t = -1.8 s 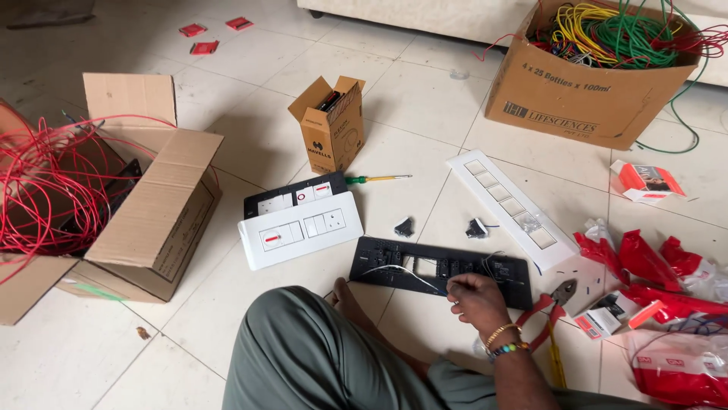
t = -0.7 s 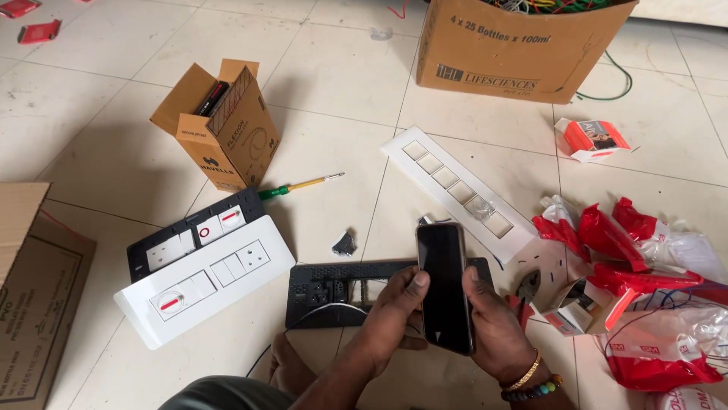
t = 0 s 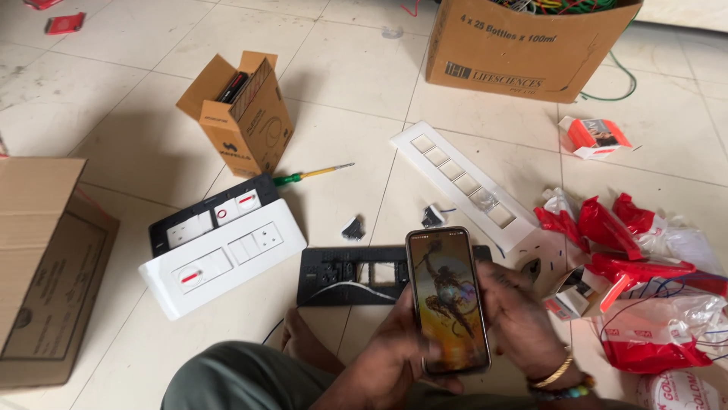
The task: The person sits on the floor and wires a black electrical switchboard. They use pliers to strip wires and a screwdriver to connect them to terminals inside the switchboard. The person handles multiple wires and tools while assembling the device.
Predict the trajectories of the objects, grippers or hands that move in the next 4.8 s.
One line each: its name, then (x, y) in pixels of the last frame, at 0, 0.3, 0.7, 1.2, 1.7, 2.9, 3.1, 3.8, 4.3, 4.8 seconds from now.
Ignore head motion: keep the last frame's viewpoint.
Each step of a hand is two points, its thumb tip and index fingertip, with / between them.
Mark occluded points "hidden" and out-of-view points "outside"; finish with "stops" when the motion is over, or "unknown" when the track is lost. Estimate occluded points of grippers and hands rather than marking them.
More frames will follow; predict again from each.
black smartphone: (447, 300) (389, 340) (210, 321) (167, 191) (150, 226) outside outside outside outside outside
blue and white wire: (341, 284) (341, 284) (341, 284) (341, 284) (341, 284) (341, 284) (349, 285) (377, 288) (380, 293) (387, 295)
left hand: (432, 348)/(439, 275) outside/(373, 308) outside/(216, 298) (165, 218)/(178, 191) (145, 241)/(160, 215) (368, 302)/(368, 274) (356, 292)/(355, 265) (361, 319)/(355, 289) (369, 327)/(362, 290) (377, 328)/(368, 292)
right hand: (487, 271)/(466, 267) (536, 280)/(524, 266) (564, 281)/(554, 265) (511, 284)/(508, 284) (527, 281)/(523, 279) outside outside outside outside outside

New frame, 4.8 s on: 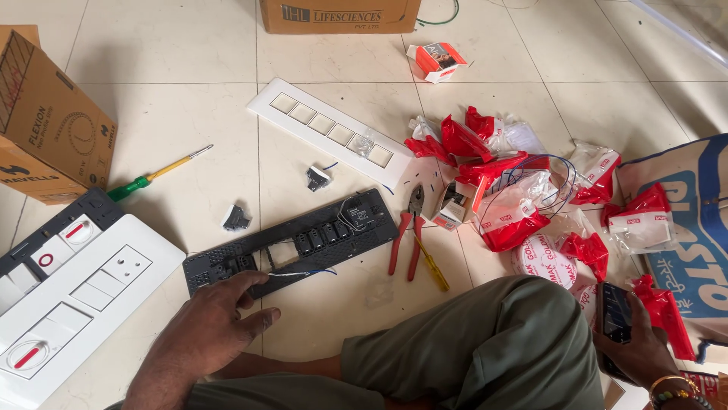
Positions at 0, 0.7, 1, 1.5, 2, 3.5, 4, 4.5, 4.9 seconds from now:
black smartphone: (615, 325) (617, 328) (617, 329) (616, 333) (613, 328) hidden (589, 294) stops
red-handled pliers: (408, 229) (408, 229) (408, 229) (408, 229) (408, 229) (408, 229) (408, 229) (393, 223) (420, 214)
blue and white wire: (281, 274) (278, 275) (278, 275) (278, 275) (274, 273) (269, 280) (214, 287) (224, 295) (245, 267)
left hand: (282, 312)/(262, 278) (280, 312)/(259, 280) (280, 313)/(259, 282) (277, 314)/(259, 283) (272, 313)/(254, 281) (275, 320)/(261, 284) (294, 305)/(282, 273) (289, 278)/(288, 277) (304, 260)/(305, 258)
right hand: (591, 337)/(634, 296) (591, 338)/(619, 301) (595, 340)/(635, 298) (631, 369)/(628, 360) (633, 358)/(628, 353) unknown

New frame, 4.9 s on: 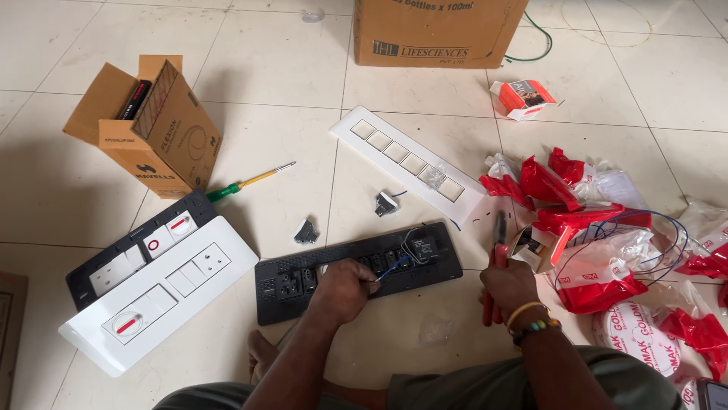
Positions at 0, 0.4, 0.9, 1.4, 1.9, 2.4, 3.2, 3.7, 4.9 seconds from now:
red-handled pliers: (497, 260) (454, 311) (417, 310) (416, 305) (436, 309) (431, 306) (452, 299) (501, 273) (501, 273)
blue and white wire: (318, 285) (308, 279) (303, 285) (307, 281) (307, 278) (322, 297) (329, 325) (365, 356) (306, 313)
left hand: (372, 287)/(372, 285) (359, 280)/(368, 281) (356, 285)/(360, 285) (386, 277)/(383, 267) (387, 260)/(384, 258) (399, 273)/(398, 272) (424, 279)/(378, 276) (410, 286)/(413, 297) (406, 295)/(410, 294)
right hand: (485, 274)/(485, 275) (450, 339)/(444, 324) (427, 347)/(428, 331) (422, 347)/(426, 329) (443, 352)/(430, 331) (436, 348)/(415, 316) (438, 319)/(431, 301) (436, 294)/(429, 276) (436, 282)/(429, 287)

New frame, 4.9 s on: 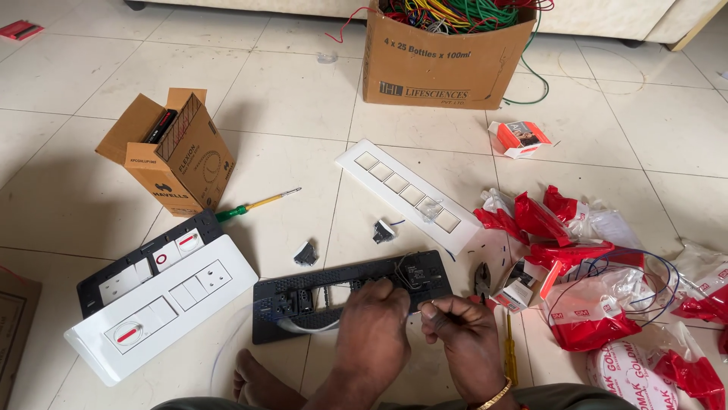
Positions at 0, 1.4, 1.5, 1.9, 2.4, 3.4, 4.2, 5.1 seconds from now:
blue and white wire: (301, 329) (305, 325) (326, 307) (327, 259) (311, 245) (299, 256) (310, 266) (318, 282)
left hand: (397, 318)/(400, 316) (394, 319)/(396, 319) (399, 321)/(395, 319) (394, 313)/(397, 314) (387, 295)/(386, 294) (379, 294)/(382, 290) (395, 307)/(397, 303) (410, 311)/(412, 312)
right hand: (428, 308)/(421, 312) (425, 312)/(424, 322) (427, 310)/(427, 322) (429, 292)/(444, 323) (439, 302)/(445, 326) (460, 335)/(486, 322) (427, 307)/(427, 302) (436, 301)/(427, 304)

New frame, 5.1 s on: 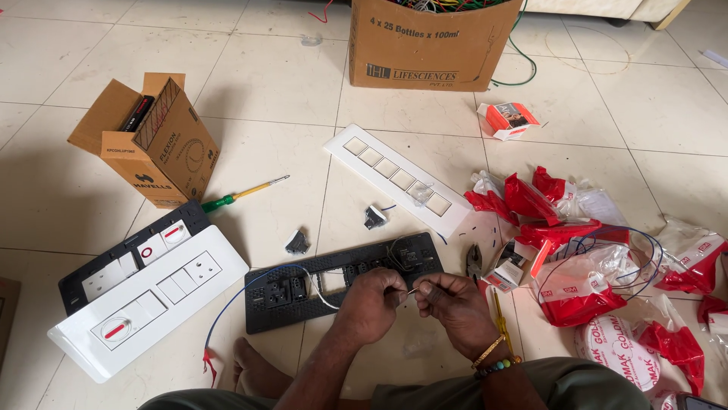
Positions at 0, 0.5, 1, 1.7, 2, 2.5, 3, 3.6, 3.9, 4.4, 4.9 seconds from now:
yellow-handled screwdriver: (500, 322) (500, 322) (500, 322) (466, 294) (451, 281) (422, 258) (397, 247) (389, 247) (384, 246) (395, 245) (394, 245)
blue and white wire: (305, 271) (313, 275) (290, 262) (284, 256) (283, 261) (260, 287) (281, 301) (297, 307) (300, 305) stops
left hand: (399, 296)/(401, 297) (404, 297)/(404, 299) (372, 280)/(374, 277) (366, 289)/(368, 280) (367, 292)/(370, 284) (361, 269)/(357, 262) (363, 258)/(366, 259) (397, 264)/(401, 252) (397, 266)/(402, 255) (396, 265)/(395, 254) (398, 264)/(393, 255)
right hand: (425, 284)/(416, 288) (422, 283)/(417, 288) (431, 281)/(433, 275) (494, 291)/(499, 290) (497, 322)/(515, 319) (439, 255)/(439, 232) (412, 249)/(407, 228) (400, 254)/(388, 232) (410, 254)/(391, 233) (402, 254)/(391, 228) (396, 256)/(386, 230)

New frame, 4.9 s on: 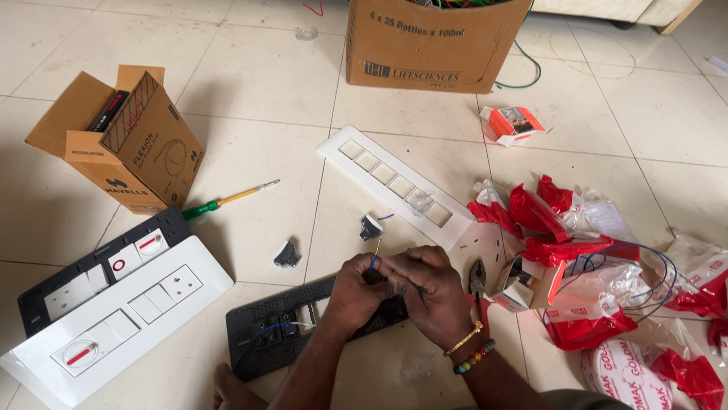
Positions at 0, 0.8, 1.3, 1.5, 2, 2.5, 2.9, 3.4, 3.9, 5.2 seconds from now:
yellow-handled screwdriver: (398, 277) (400, 276) (398, 274) (396, 271) (404, 269) (401, 268) (394, 273) (379, 284) (384, 286) (391, 289)
blue and white wire: (291, 323) (291, 324) (289, 323) (289, 323) (296, 323) (287, 321) (281, 323) (248, 327) (175, 328) (236, 342)
left hand: (397, 285)/(393, 275) (398, 286)/(392, 278) (398, 286)/(397, 274) (398, 288)/(397, 274) (405, 286)/(396, 280) (398, 284)/(392, 275) (390, 289)/(386, 281) (348, 262)/(347, 256) (265, 278)/(268, 272) (339, 300)/(343, 296)
right hand: (397, 281)/(387, 253) (405, 277)/(395, 251) (402, 278)/(392, 253) (404, 275)/(392, 249) (403, 275)/(399, 247) (402, 275)/(398, 247) (395, 279)/(390, 254) (387, 285)/(371, 260) (388, 286)/(372, 264) (380, 292)/(369, 267)

